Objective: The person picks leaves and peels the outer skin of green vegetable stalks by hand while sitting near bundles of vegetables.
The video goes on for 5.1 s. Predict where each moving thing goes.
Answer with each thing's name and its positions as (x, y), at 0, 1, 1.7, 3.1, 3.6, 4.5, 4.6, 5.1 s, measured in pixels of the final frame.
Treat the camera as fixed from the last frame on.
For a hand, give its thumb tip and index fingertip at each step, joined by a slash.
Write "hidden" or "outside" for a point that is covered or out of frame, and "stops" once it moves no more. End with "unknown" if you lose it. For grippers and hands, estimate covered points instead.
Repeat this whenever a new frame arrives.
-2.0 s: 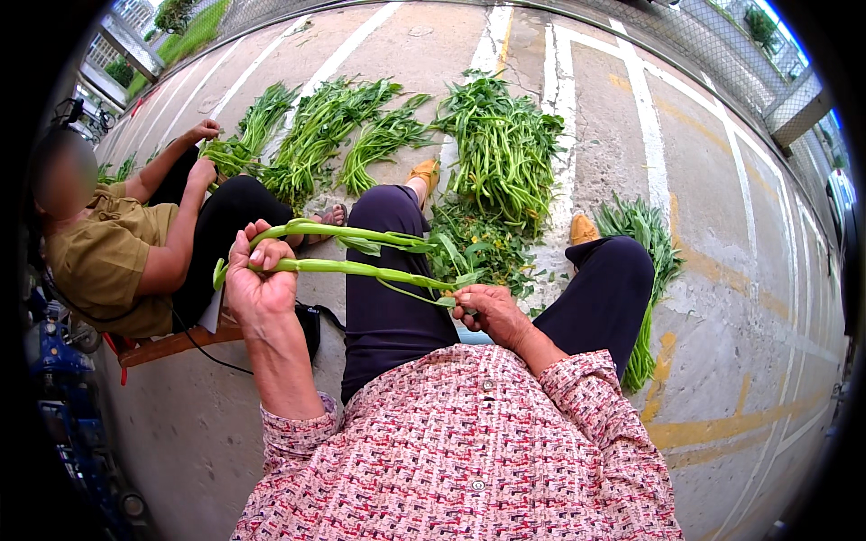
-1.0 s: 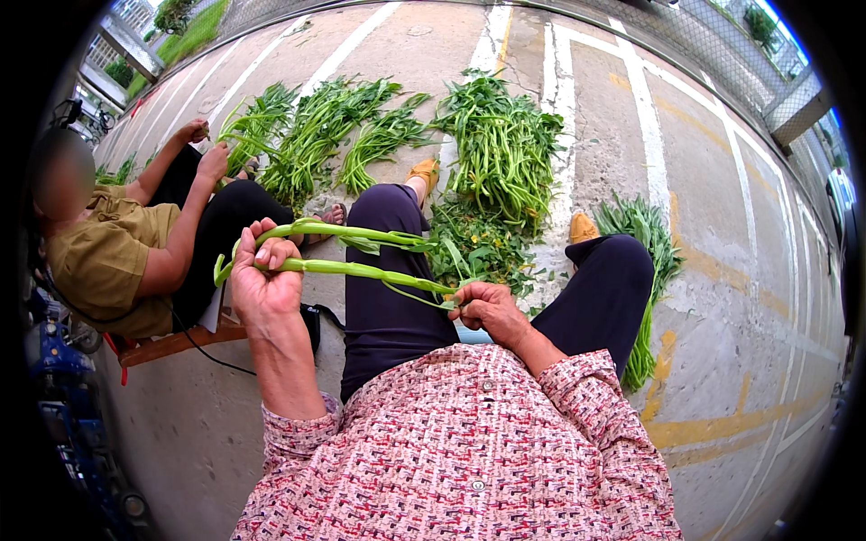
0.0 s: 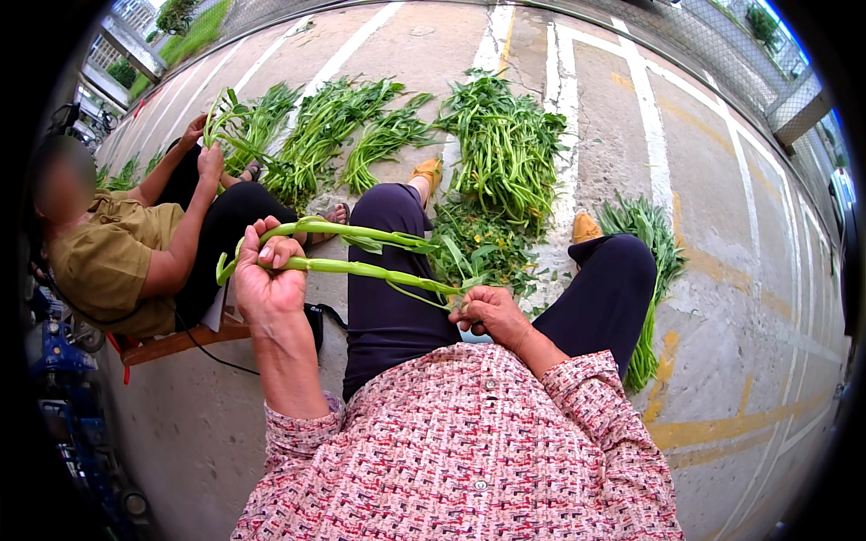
pair of green water spinach stalks: (338, 250) (347, 251) (344, 248) (348, 247) (349, 247) (356, 248) stops
left hand: (244, 225)/(256, 224) (259, 221)/(272, 220) (262, 218)/(276, 219) (276, 215)/(290, 215) (282, 214)/(295, 217) (292, 213)/(307, 216) (292, 214)/(306, 216) (303, 217)/(315, 219)
right hand: (467, 310)/(465, 311) (469, 304)/(468, 310) (453, 314)/(449, 316) (455, 314)/(454, 316) (459, 309)/(445, 307) (466, 311)/(450, 312) (465, 311)/(449, 311) (460, 314)/(445, 318)

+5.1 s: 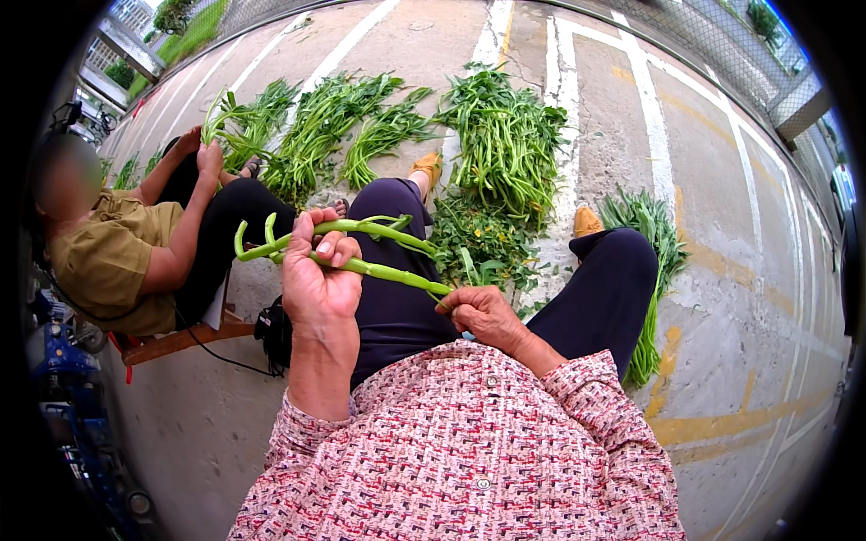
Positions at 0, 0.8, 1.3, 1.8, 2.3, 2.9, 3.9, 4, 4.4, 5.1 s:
pair of green water spinach stalks: (357, 248) (366, 251) (377, 254) (366, 242) stops
left hand: (299, 214)/(311, 216) (313, 218)/(328, 220) (327, 218)/(345, 218) (305, 210)/(320, 210) (302, 212)/(317, 213) (306, 213)/(318, 214) (290, 216)/(308, 215) (287, 215)/(304, 214) (307, 216)/(322, 215) (304, 212)/(321, 212)
right hand: (459, 310)/(444, 313) (456, 304)/(447, 312) (465, 299)/(452, 303) (459, 290)/(446, 291) (460, 304)/(450, 309) (452, 301)/(444, 303) (468, 290)/(462, 300) (461, 291)/(451, 299) (455, 290)/(444, 296) (459, 287)/(449, 290)

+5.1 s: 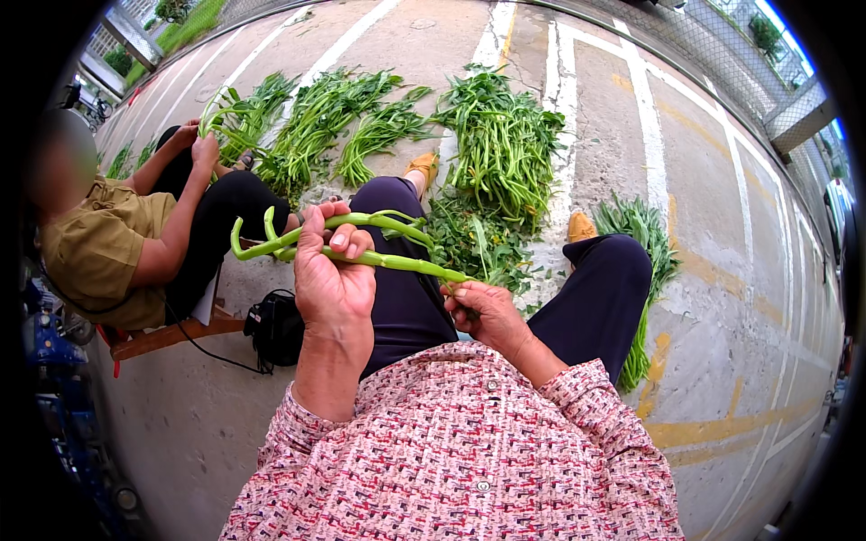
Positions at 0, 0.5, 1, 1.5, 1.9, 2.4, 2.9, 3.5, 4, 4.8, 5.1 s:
pair of green water spinach stalks: (365, 241) (382, 252) (362, 239) (389, 241) (368, 234) (323, 246) (294, 280) (274, 293) (283, 304) (282, 302) (293, 304)
left hand: (306, 208)/(323, 208) (331, 217)/(350, 216) (299, 208)/(316, 208) (326, 212)/(348, 214) (294, 204)/(312, 204) (225, 231)/(240, 226) (218, 252)/(232, 248) (221, 254)/(241, 252) (220, 263)/(241, 261) (224, 264)/(247, 265) (240, 266)/(270, 265)
right hand: (458, 289)/(447, 291) (458, 295)/(456, 302) (455, 289)/(445, 292) (472, 263)/(470, 270) (467, 282)/(467, 287) (532, 277)/(526, 284) (531, 279)/(527, 285) (536, 282)/(530, 276) (566, 259)/(560, 260) (506, 187)/(504, 167) (514, 177)/(512, 152)

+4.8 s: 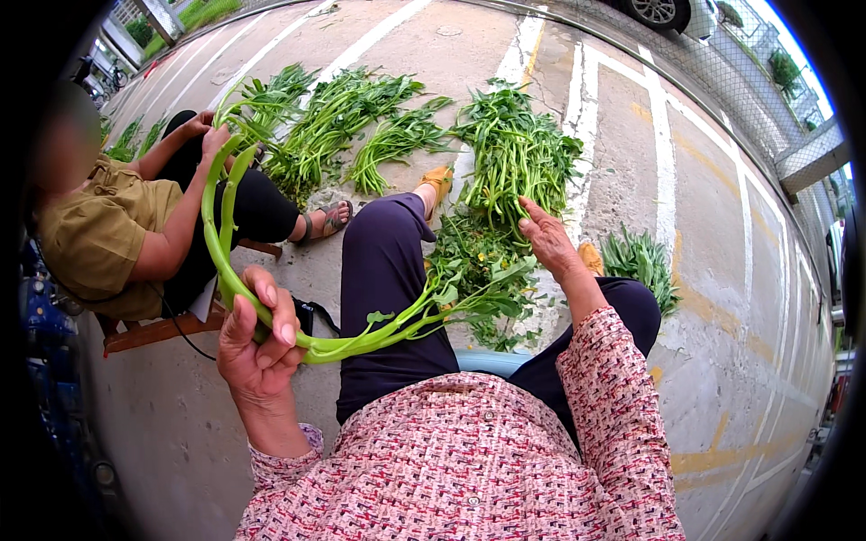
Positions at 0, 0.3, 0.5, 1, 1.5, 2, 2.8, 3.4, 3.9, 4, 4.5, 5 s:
pair of green water spinach stalks: (298, 339) (311, 345) (315, 342) (332, 308) (337, 338) (346, 337) (354, 301) (337, 279) (350, 273) (350, 274) (342, 273) (342, 273)
left hand: (236, 295)/(261, 297) (255, 303)/(287, 301) (261, 295)/(292, 294) (288, 263)/(314, 268) (280, 278)/(314, 285) (289, 281)/(322, 284) (304, 262)/(322, 249) (344, 276)/(356, 266) (361, 284)/(374, 278) (357, 282)/(373, 279) (336, 274)/(363, 277) (330, 269)/(358, 275)
right hand: (524, 219)/(522, 198) (533, 211)/(533, 184) (512, 232)/(520, 184) (517, 250)/(527, 207) (486, 290)/(464, 261) (435, 333)/(427, 329) (515, 327)/(511, 341) (526, 341)/(519, 341) (513, 354)/(504, 353) (509, 358)/(501, 361) (516, 345)/(509, 348) (519, 345)/(509, 344)

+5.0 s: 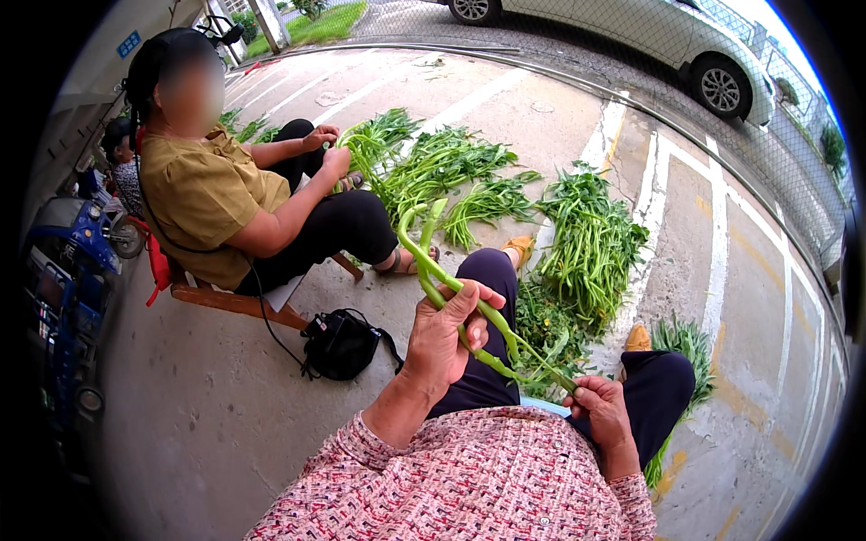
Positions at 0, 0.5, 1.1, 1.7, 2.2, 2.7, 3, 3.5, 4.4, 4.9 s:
pair of green water spinach stalks: (457, 295) (451, 296) (457, 320) (509, 325) (504, 328) (510, 328) (515, 328) (480, 314) (455, 325) (454, 318)
left hand: (467, 283)/(486, 293) (454, 280)/(468, 283) (435, 274)/(449, 277) (546, 358)/(552, 345) (539, 346)/(538, 341) (551, 353)/(552, 350) (553, 356)/(556, 350) (486, 292)/(502, 281) (434, 276)/(456, 276) (433, 279)/(452, 274)
right hand: (578, 390)/(570, 388) (584, 388)/(573, 384) (587, 381)/(579, 375) (563, 370)/(549, 371) (584, 355)/(575, 345) (559, 364)/(552, 359) (576, 350)/(559, 360) (605, 348)/(592, 350) (513, 364)/(504, 354) (541, 362)/(540, 359)

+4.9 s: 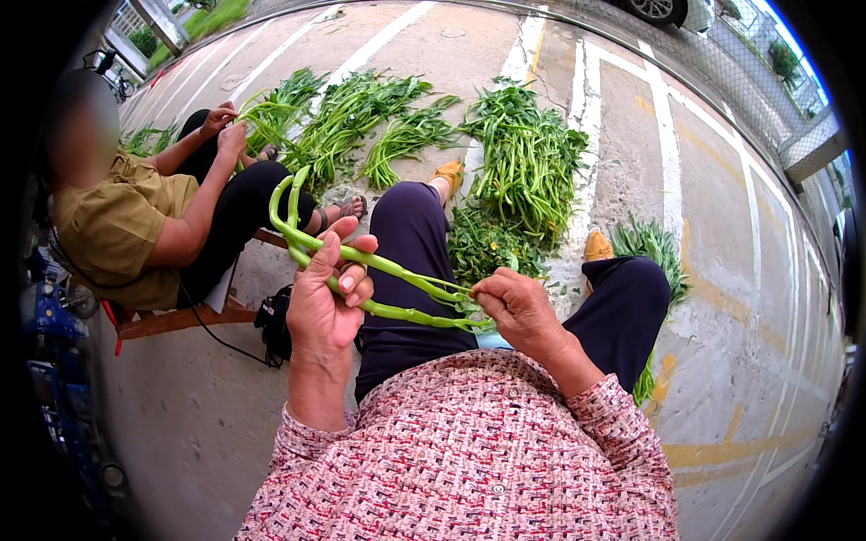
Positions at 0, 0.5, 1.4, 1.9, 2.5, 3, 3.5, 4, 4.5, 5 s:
pair of green water spinach stalks: (364, 270) (365, 273) (378, 273) (378, 273) (382, 270) (390, 270) (386, 270) (391, 271) (392, 271) (398, 273)
left hand: (325, 234)/(347, 222) (316, 236)/(344, 235) (332, 231)/(362, 231) (335, 232)/(363, 234) (354, 234)/(377, 234) (379, 243)/(400, 246) (361, 236)/(385, 239) (373, 239)/(395, 241) (371, 239)/(395, 241) (383, 246)/(405, 249)
right hand: (481, 296)/(481, 292) (531, 280)/(523, 281) (470, 302)/(468, 296) (493, 284)/(483, 294) (471, 305)/(463, 308) (492, 295)/(485, 299) (495, 297)/(485, 293) (480, 304)/(472, 306) (492, 294)/(480, 292) (487, 294)/(479, 301)

